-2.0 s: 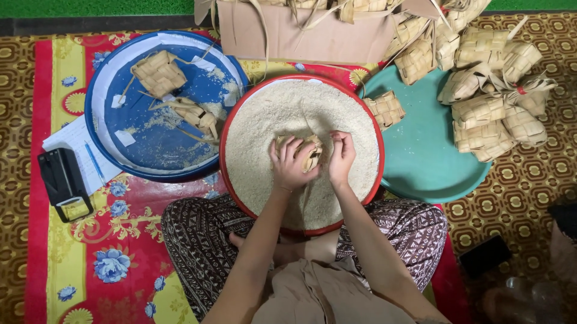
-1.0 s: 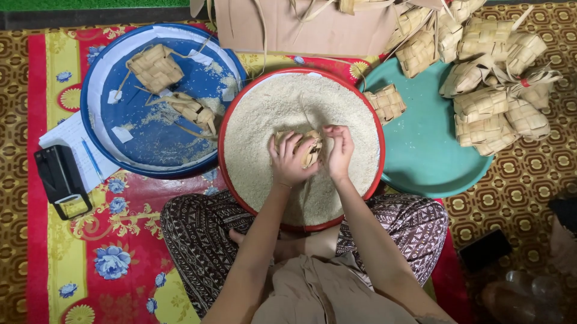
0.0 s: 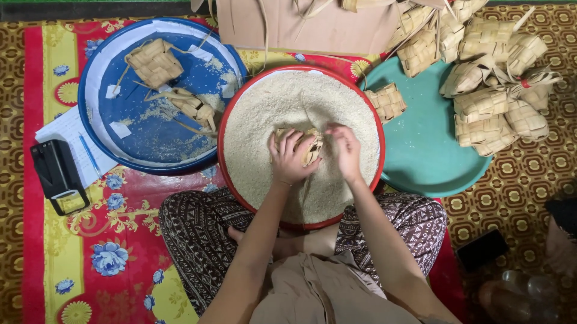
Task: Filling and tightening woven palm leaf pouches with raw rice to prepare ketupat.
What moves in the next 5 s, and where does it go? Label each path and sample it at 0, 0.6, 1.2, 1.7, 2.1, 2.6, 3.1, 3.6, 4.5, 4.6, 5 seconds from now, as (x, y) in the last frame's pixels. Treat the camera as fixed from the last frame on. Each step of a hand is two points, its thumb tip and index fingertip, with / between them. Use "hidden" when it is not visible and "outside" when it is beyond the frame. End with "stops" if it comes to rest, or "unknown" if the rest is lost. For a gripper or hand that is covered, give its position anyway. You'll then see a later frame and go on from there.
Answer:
right hand: (335, 130)/(327, 133) (357, 133)/(344, 133) (345, 133)/(332, 135) (338, 120)/(320, 130) (333, 130)/(327, 133) (339, 119)/(323, 126) (337, 129)/(328, 133) (330, 121)/(316, 127) (347, 120)/(333, 124) (338, 120)/(323, 125) (336, 131)/(328, 133)

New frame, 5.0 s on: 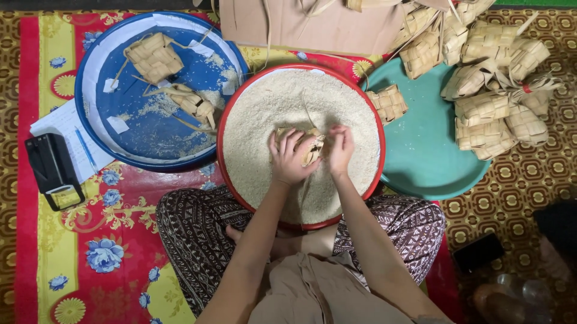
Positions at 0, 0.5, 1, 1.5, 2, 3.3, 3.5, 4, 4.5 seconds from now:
right hand: (338, 131)/(330, 133) (344, 122)/(328, 127) (335, 136)/(325, 137) (344, 125)/(330, 125) (332, 136)/(326, 136) (355, 130)/(346, 130) (346, 126)/(332, 131) (340, 129)/(329, 126) (340, 125)/(324, 129)

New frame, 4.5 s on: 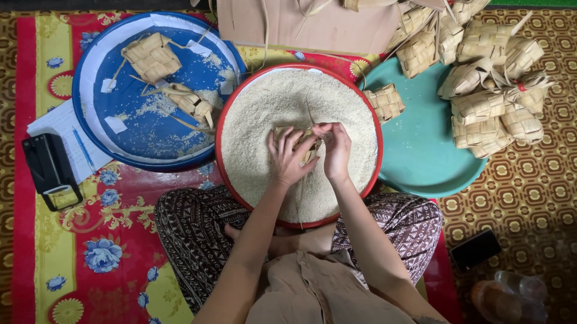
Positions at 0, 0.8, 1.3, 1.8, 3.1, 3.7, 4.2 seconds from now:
woven palm leaf pouch: (297, 143) (298, 138) (297, 140) (293, 140) (284, 136) stops
left hand: (318, 152)/(316, 135) (315, 149)/(312, 129) (316, 152)/(304, 131) (316, 147)/(300, 128) (297, 143)/(282, 126) stops
right hand: (338, 124)/(322, 128) (318, 153)/(318, 140) (314, 151)/(309, 139) (303, 167)/(308, 141) (287, 162)/(294, 135) (288, 168)/(296, 142) (287, 165)/(296, 140)

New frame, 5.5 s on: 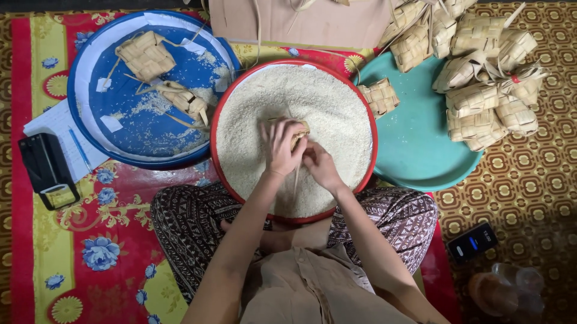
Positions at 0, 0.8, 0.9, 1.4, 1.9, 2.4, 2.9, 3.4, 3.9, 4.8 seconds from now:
left hand: (306, 137)/(303, 126) (296, 143)/(301, 140) (295, 144)/(301, 138) (314, 146)/(309, 133) (318, 142)/(315, 130) (316, 141)/(313, 130) (316, 141)/(313, 130) (315, 141)/(311, 130) (311, 149)/(308, 137) (311, 152)/(312, 137)
right hand: (301, 159)/(297, 149) (326, 161)/(327, 155) (333, 166)/(333, 152) (445, 243)/(473, 243) (441, 248)/(469, 248) (439, 248)/(464, 249) (441, 248)/(469, 249) (441, 248)/(471, 253) (409, 165)/(411, 162) (347, 122)/(337, 126)

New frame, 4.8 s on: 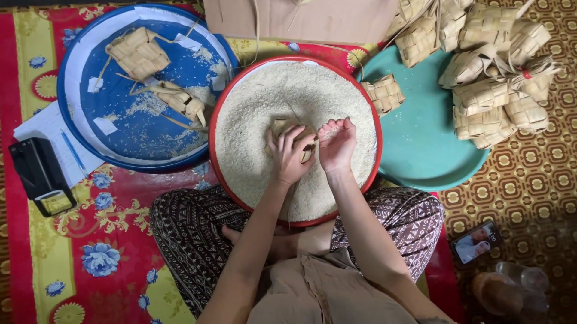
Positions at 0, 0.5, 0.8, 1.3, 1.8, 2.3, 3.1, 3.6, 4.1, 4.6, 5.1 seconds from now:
right hand: (349, 119)/(339, 124) (345, 120)/(333, 128) (337, 125)/(329, 127) (331, 124)/(315, 126) (353, 126)/(342, 120) (333, 125)/(321, 124) (334, 122)/(320, 125) (339, 126)/(331, 125) (331, 123)/(312, 131) (327, 131)/(320, 129) (342, 117)/(328, 123)

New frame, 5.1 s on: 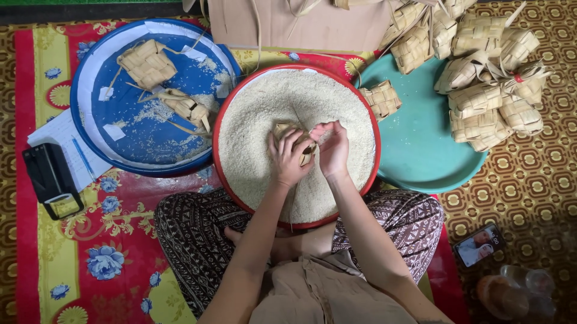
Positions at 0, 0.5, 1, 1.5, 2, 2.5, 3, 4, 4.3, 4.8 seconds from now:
right hand: (338, 121)/(326, 126) (324, 132)/(320, 132) (347, 121)/(337, 126) (347, 127)/(334, 126) (344, 127)/(336, 127) (327, 124)/(315, 132) (341, 135)/(334, 133) (323, 132)/(340, 109) (320, 139)/(335, 117) (323, 130)/(323, 122)

